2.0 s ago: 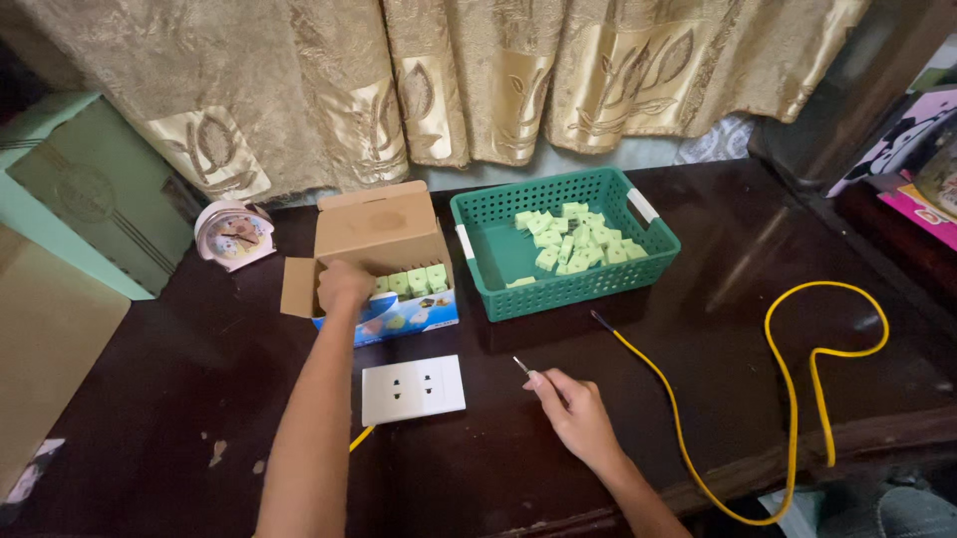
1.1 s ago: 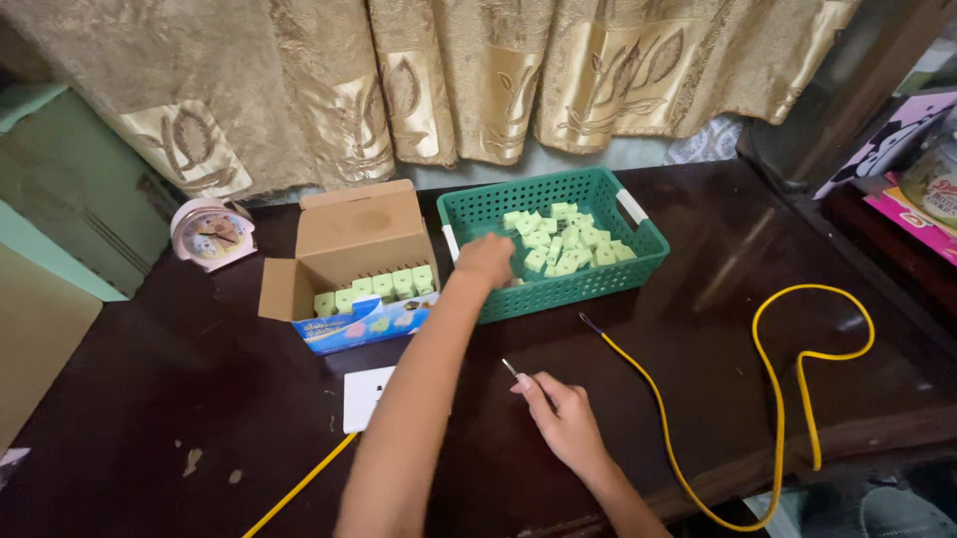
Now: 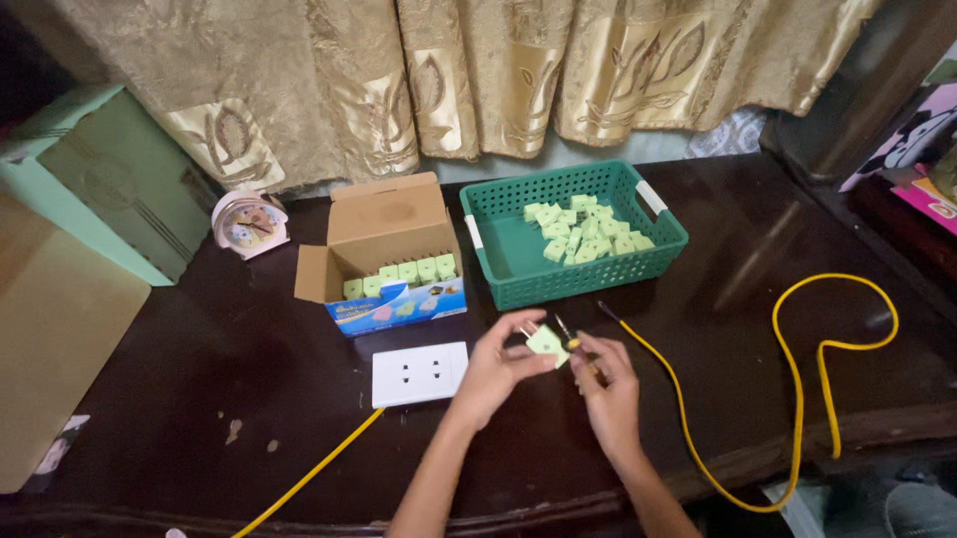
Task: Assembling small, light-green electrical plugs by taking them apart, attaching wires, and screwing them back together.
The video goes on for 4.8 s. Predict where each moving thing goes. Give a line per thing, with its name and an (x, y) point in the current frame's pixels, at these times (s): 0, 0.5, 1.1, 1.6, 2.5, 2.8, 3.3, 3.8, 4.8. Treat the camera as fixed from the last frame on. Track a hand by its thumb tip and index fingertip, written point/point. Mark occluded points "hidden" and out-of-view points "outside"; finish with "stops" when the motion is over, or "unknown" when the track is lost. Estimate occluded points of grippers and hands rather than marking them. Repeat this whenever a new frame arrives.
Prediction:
screwdriver with red and yellow handle: (576, 347) (599, 341) (566, 330) (558, 332) (563, 329) (561, 333) (564, 330) (557, 332) (552, 330)
left hand: (556, 361)/(545, 316) (553, 372)/(547, 350) stops
right hand: (577, 357)/(578, 335) (617, 332)/(619, 321) (567, 318)/(563, 287) (557, 315)/(557, 310) (564, 312)/(576, 309) (561, 316)/(570, 303) (571, 312)/(579, 302) (567, 318)/(561, 302) (562, 316)/(543, 300)

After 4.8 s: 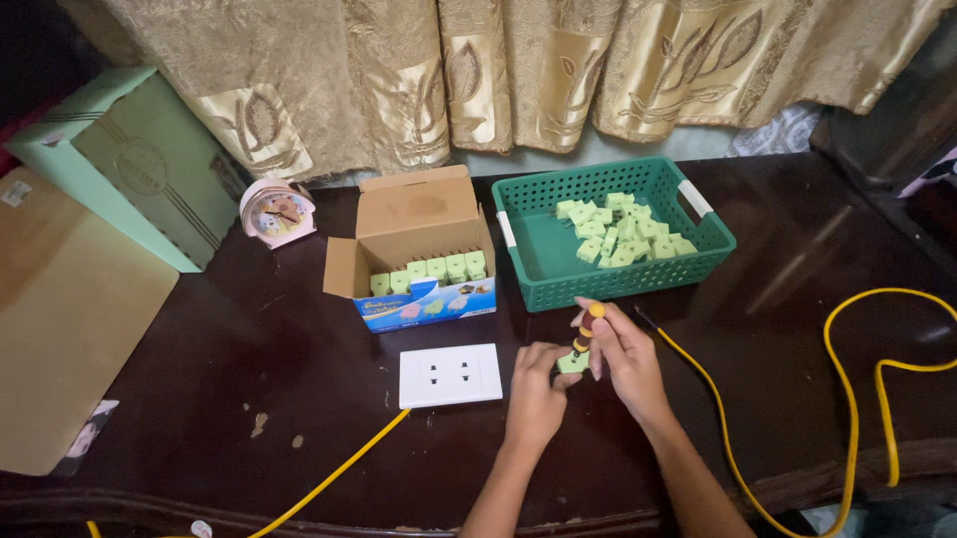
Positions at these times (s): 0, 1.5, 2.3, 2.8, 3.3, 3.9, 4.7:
right hand: (598, 319)/(577, 302) (597, 322)/(593, 319) (593, 322)/(595, 315) (608, 317)/(604, 290) (594, 322)/(588, 308) (589, 326)/(604, 304) (608, 315)/(605, 283)

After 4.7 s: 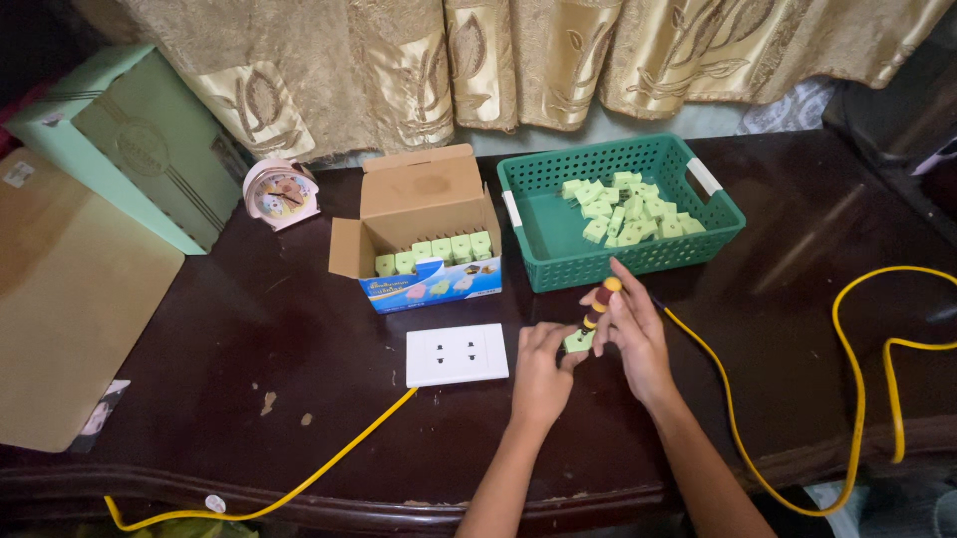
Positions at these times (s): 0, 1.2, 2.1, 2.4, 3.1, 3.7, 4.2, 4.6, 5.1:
screwdriver with red and yellow handle: (597, 309) (605, 312) (606, 313) (602, 313) (596, 312) (604, 312) (618, 305) (619, 309) (612, 306)
light-green plug body: (579, 341) (578, 341) (580, 341) (580, 342) (579, 341) (580, 341) (580, 339) (587, 360) (586, 357)
left hand: (586, 353)/(575, 331) (585, 354)/(576, 332) (585, 354)/(574, 331) (585, 354)/(576, 332) (585, 355)/(575, 333) (585, 356)/(576, 332) (584, 353)/(566, 313) (591, 372)/(570, 330) (588, 371)/(573, 329)
right hand: (615, 295)/(612, 264) (601, 307)/(608, 282) (604, 304)/(615, 290) (606, 301)/(598, 288) (599, 303)/(592, 286) (603, 300)/(606, 291) (629, 287)/(630, 281) (626, 285)/(633, 299) (620, 286)/(626, 297)

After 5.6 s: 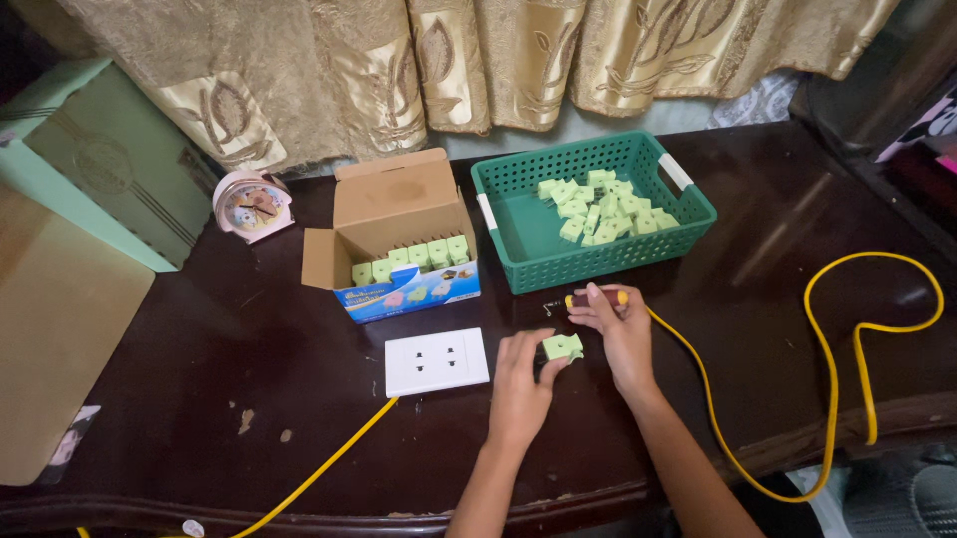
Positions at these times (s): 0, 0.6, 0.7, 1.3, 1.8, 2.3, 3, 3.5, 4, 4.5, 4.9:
screwdriver with red and yellow handle: (586, 300) (585, 303) (585, 303) (583, 304) (585, 302) (591, 301) (589, 303) (590, 303) (589, 304) (595, 301) (566, 300)
light-green plug cover half: hidden (568, 352) (574, 364) (571, 377) stops
left hand: (563, 358)/(555, 335) (558, 342)/(556, 350) (567, 351)/(560, 359) (591, 353)/(561, 328) (591, 352)/(557, 321) (585, 348)/(557, 316) (575, 341)/(546, 308) (568, 334)/(551, 316) (572, 338)/(551, 319) (568, 335)/(545, 316) (538, 354)/(537, 352)
right hand: (593, 289)/(597, 291) (592, 285)/(596, 289) (592, 284)/(597, 289) (591, 284)/(595, 289) (594, 281)/(597, 288) (603, 277)/(605, 288) (603, 278)/(603, 289) (605, 278)/(604, 292) (603, 278)/(603, 294) (612, 278)/(609, 292) (573, 306)/(581, 309)

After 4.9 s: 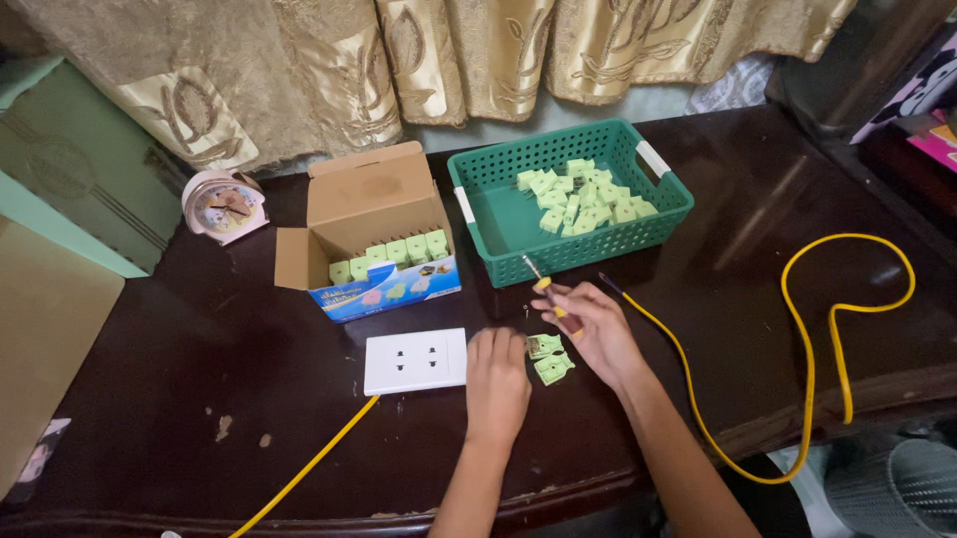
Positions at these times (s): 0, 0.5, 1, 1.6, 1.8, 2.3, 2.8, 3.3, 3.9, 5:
screwdriver with red and yellow handle: (549, 293) (578, 313) (578, 319) (574, 325) (575, 326) (572, 325) (572, 320) (568, 323) stops
left hand: (523, 348)/(522, 345) (514, 343)/(519, 346) (510, 324)/(518, 325) (521, 312)/(522, 297) (524, 312)/(525, 297) (528, 317)/(529, 305) (528, 322)/(530, 311) (527, 324)/(530, 314) stops
right hand: (556, 298)/(565, 301) (572, 303)/(562, 303) (568, 322)/(566, 312) (556, 328)/(556, 318) (559, 327)/(556, 319) (553, 330)/(559, 316) (558, 320)/(561, 307) (551, 327)/(558, 314) (559, 327)/(558, 312) (553, 334)/(566, 320)

